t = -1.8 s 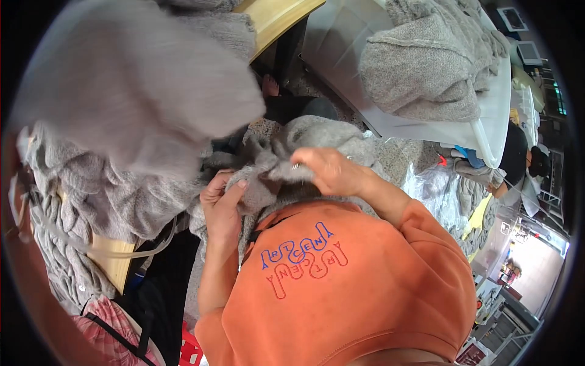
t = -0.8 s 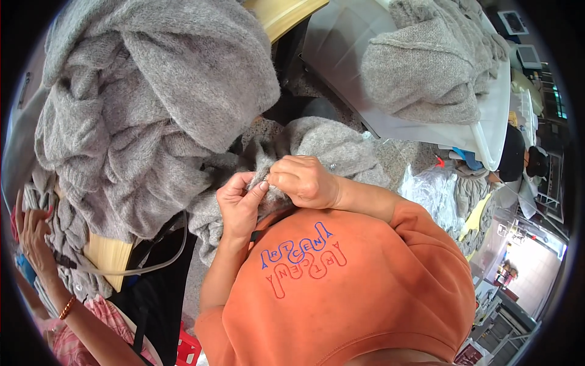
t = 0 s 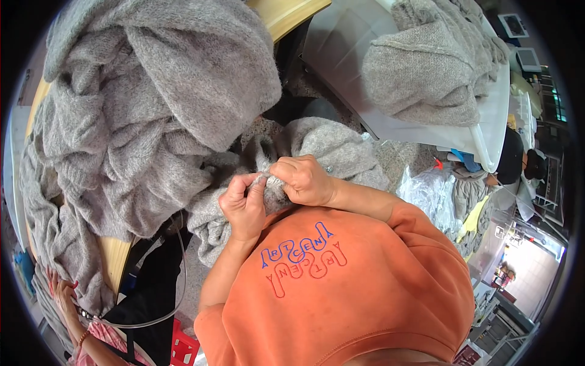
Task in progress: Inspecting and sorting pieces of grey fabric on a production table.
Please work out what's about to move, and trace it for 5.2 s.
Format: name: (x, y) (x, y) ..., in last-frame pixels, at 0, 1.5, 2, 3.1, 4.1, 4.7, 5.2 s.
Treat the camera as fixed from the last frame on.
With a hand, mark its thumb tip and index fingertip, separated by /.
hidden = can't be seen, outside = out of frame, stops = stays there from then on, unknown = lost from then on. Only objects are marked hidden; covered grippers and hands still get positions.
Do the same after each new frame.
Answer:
left hand: (263, 179)/(262, 179) (245, 182)/(248, 184) (261, 181)/(262, 184) (262, 190)/(261, 185) (260, 186)/(259, 186) (259, 194)/(256, 191) (260, 193)/(258, 192)
right hand: (285, 181)/(277, 175) (304, 167)/(295, 153) (298, 201)/(291, 197) (281, 184)/(267, 178) (278, 184)/(272, 179) (270, 191)/(268, 186) (268, 187)/(269, 185)

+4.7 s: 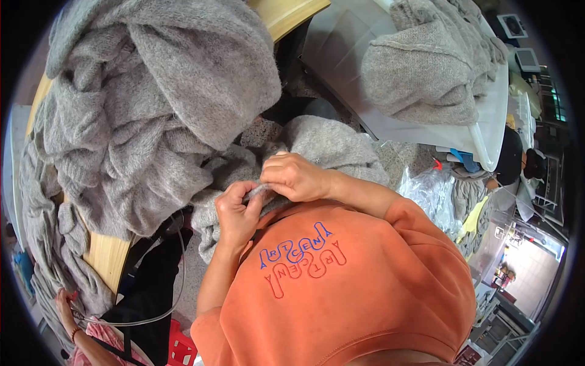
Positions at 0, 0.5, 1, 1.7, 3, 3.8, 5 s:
grey knit cardigan: (288, 163) (288, 165) (287, 165) (289, 165) (289, 163) (286, 166) (426, 27)
left hand: (259, 192)/(257, 189) (260, 191)/(258, 191) (233, 187)/(234, 183) (264, 184)/(265, 188) (260, 191)/(260, 185) (252, 192)/(255, 190) (469, 94)/outside
right hand: (270, 189)/(268, 184) (268, 185)/(269, 184) (305, 165)/(296, 151) (280, 204)/(279, 199) (283, 183)/(264, 179) (278, 199)/(280, 193) (501, 141)/(506, 123)

